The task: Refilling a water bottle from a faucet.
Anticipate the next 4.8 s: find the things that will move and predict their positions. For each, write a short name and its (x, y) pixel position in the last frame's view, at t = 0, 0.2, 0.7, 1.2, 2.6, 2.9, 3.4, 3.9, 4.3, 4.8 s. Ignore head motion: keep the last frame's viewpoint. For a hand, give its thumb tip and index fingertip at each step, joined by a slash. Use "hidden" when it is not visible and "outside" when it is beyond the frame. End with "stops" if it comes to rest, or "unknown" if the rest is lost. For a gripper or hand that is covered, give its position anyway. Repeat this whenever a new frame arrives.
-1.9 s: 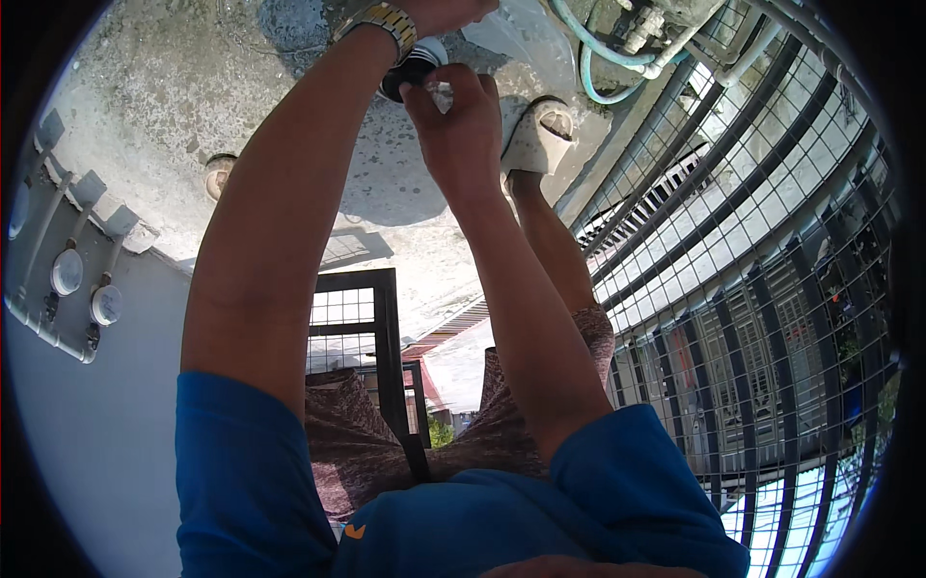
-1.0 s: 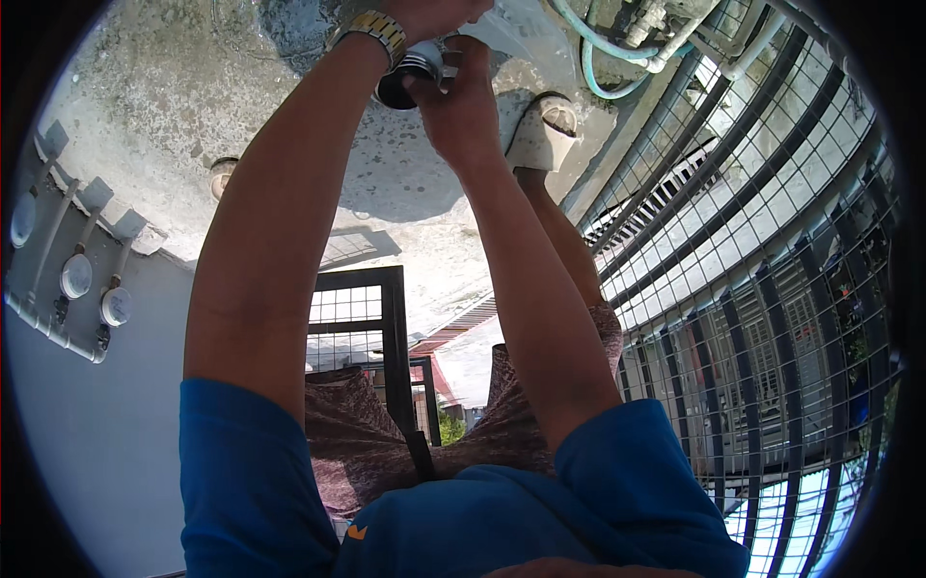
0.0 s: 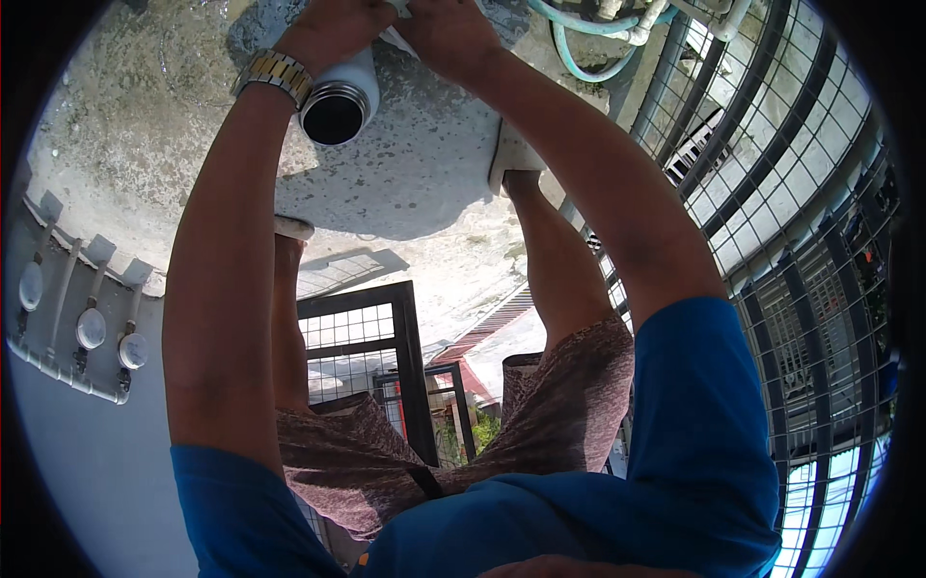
clear plastic bag of ice: (402, 29) (415, 29) (441, 21) (444, 21) (426, 14) (418, 26) (433, 21) (448, 14) (424, 24) (409, 29)
clear chunk of ice: hidden hidden (410, 144) (345, 117) hidden hidden hidden hidden hidden hidden
left hand: (389, 6)/outside (385, 9)/outside (389, 13)/outside (394, 12)/outside (386, 19)/outside (396, 5)/outside (402, 13)/outside (432, 16)/outside (433, 11)/outside (410, 2)/outside
right hand: (417, 32)/(408, 26) (434, 26)/(416, 13) (376, 156)/(384, 104) (346, 150)/(354, 94) (426, 23)/(416, 7) (446, 2)/(437, 4) (459, 10)/(458, 9) (429, 21)/outside (413, 8)/outside (394, 8)/(387, 1)

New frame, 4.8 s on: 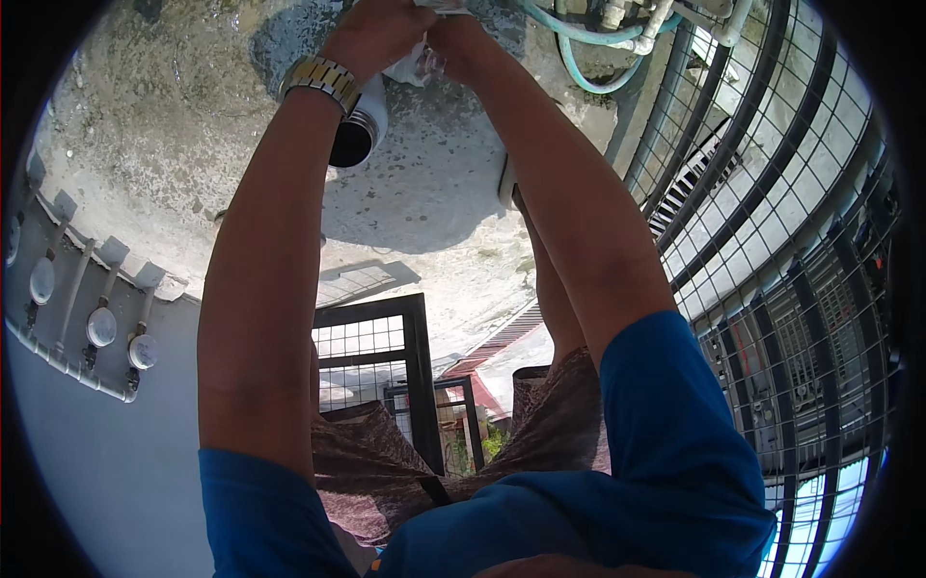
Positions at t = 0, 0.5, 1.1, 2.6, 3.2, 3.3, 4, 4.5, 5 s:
white metal water bottle: (362, 123) (362, 123) (362, 123) (362, 123) (362, 123) (362, 123) (362, 123) (343, 98) (200, 138)
clear plastic bag of ice: (417, 43) (384, 31) (402, 33) (399, 37) (395, 23) (395, 23) outside outside outside
clear chunk of ice: (431, 62) (420, 55) (373, 141) hidden hidden hidden hidden hidden hidden
left hand: (416, 16)/outside outside (350, 36)/(366, 1) (341, 49)/(349, 12) (357, 45)/(358, 9) (348, 41)/outside (329, 100)/(273, 41) (385, 119)/(293, 48) (237, 206)/(54, 192)
right hand: (402, 22)/(395, 15) (391, 18)/outside (355, 163)/(388, 128) (345, 158)/(363, 99) (340, 153)/(371, 98) (343, 156)/(376, 85) outside (436, 48)/(460, 8) outside/(296, 30)

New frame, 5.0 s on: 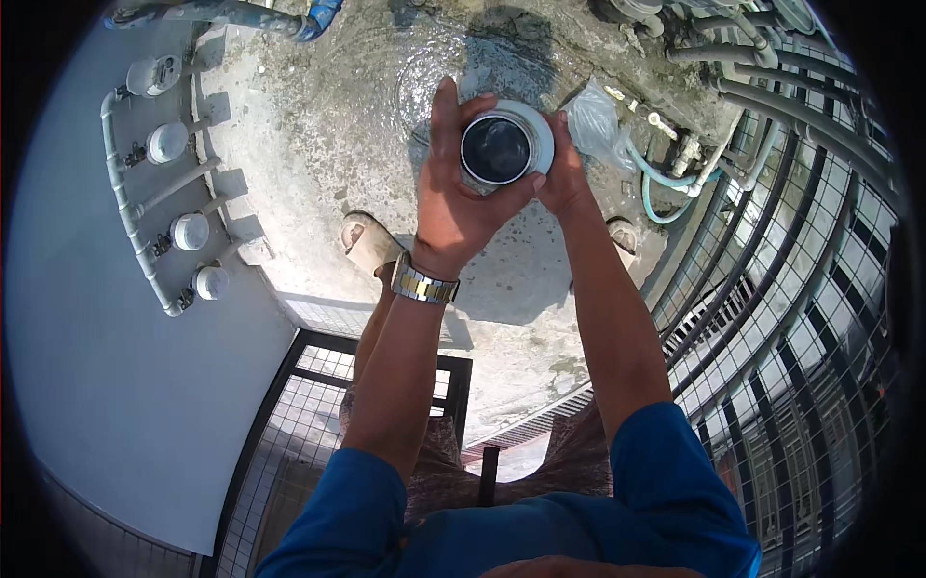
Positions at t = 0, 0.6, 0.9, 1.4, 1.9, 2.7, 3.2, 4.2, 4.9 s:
white metal water bottle: (508, 143) (454, 141) (568, 260) (607, 376) (604, 389) (572, 318) (488, 135) (439, 84) (394, 58)
left hand: (533, 186)/(438, 83) (424, 276)/(239, 11) unknown
right hand: (563, 112)/(520, 114) (533, 92)/(474, 81) (597, 189)/(542, 165) (630, 286)/(581, 258) (633, 302)/(582, 274) (614, 251)/(551, 212) (556, 127)/(498, 109) (533, 96)/(474, 92) (495, 60)/(439, 60)

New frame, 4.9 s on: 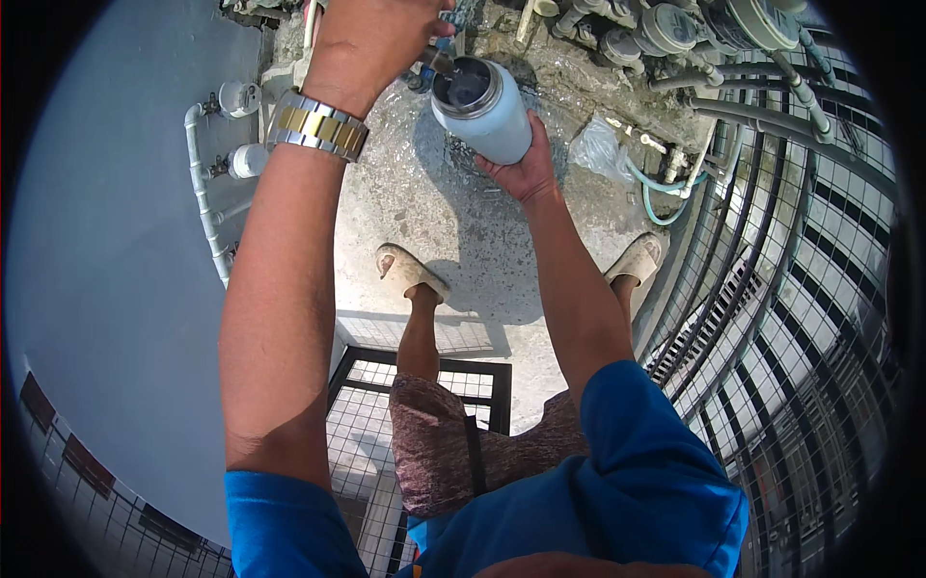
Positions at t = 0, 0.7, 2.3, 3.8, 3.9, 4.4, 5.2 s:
white metal water bottle: (483, 111) (472, 104) (478, 117) outside hidden hidden hidden
right hand: (534, 110)/(496, 110) (529, 108)/(489, 108) (533, 124)/(492, 122) (583, 508)/(348, 522) unknown

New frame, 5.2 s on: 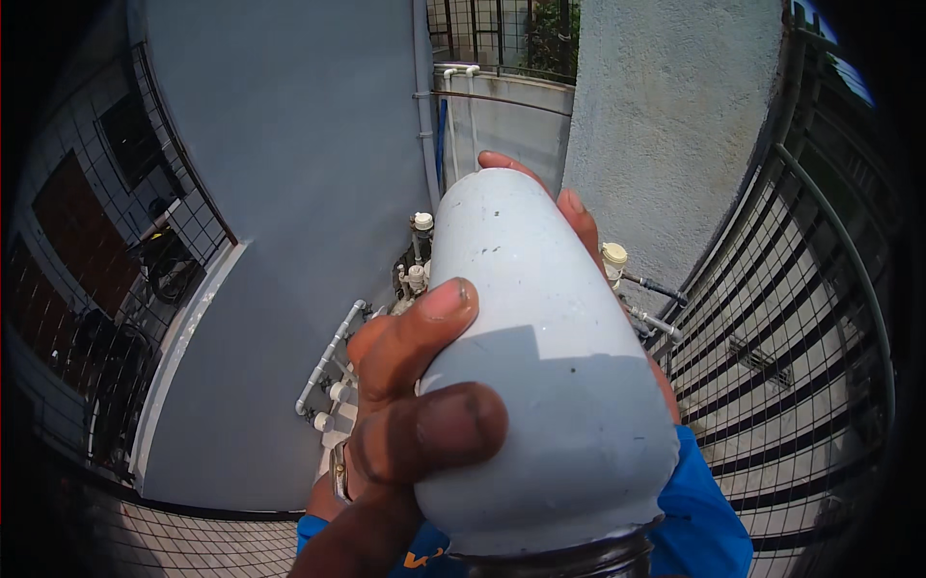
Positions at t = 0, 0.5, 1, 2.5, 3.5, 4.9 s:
white metal water bottle: (538, 361) (549, 360) (585, 344) (655, 279) (675, 228) (571, 293)
left hand: (556, 442)/(396, 371) (532, 483)/(354, 400) (549, 489)/(366, 383) (489, 455)/(256, 365) (358, 531)/(379, 75) (562, 383)/(515, 231)
right hand: (569, 184)/(484, 157) (580, 163)/(487, 136) (610, 163)/(519, 127) (674, 108)/(575, 63) (684, 50)/(567, 12) (593, 225)/(546, 218)

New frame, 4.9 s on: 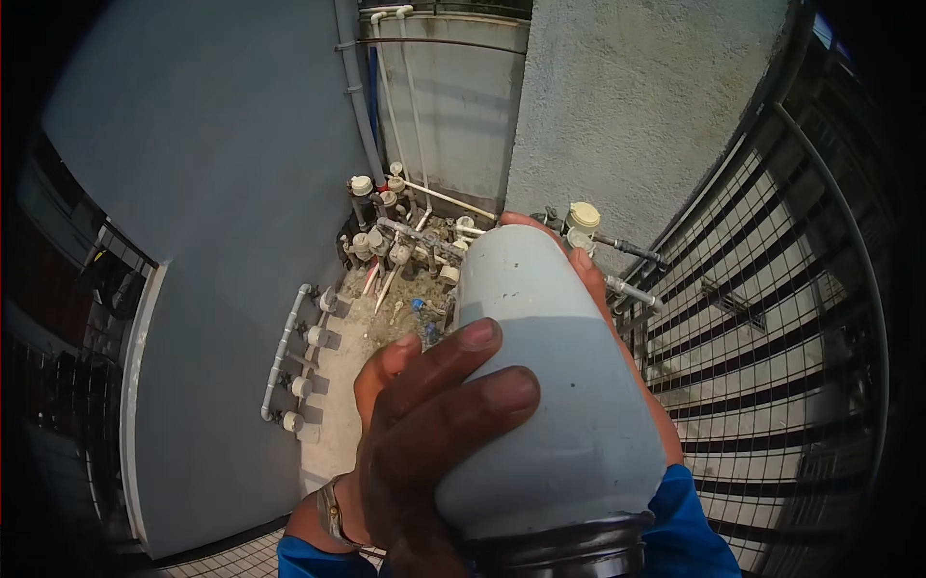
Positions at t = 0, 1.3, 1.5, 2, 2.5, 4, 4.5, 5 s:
white metal water bottle: (547, 390) (450, 390) stops
clear plastic bag of ice: hidden (503, 384) (510, 391) (512, 390) (474, 416) (467, 417) (463, 428) (464, 424)
left hand: (531, 533)/(440, 347) (459, 398)/(445, 378) (461, 399)/(444, 379) (494, 412)/(480, 399) (473, 418)/(472, 415) (455, 422)/(457, 418) (460, 431)/(460, 428) (467, 429)/(467, 425)
right hand: (578, 242)/(501, 218) (487, 396)/(499, 383) (523, 407)/(544, 395) (515, 400)/(514, 398) (486, 431)/(481, 426) (468, 424)/(469, 421) (455, 391)/(451, 383) (456, 387)/(456, 378)

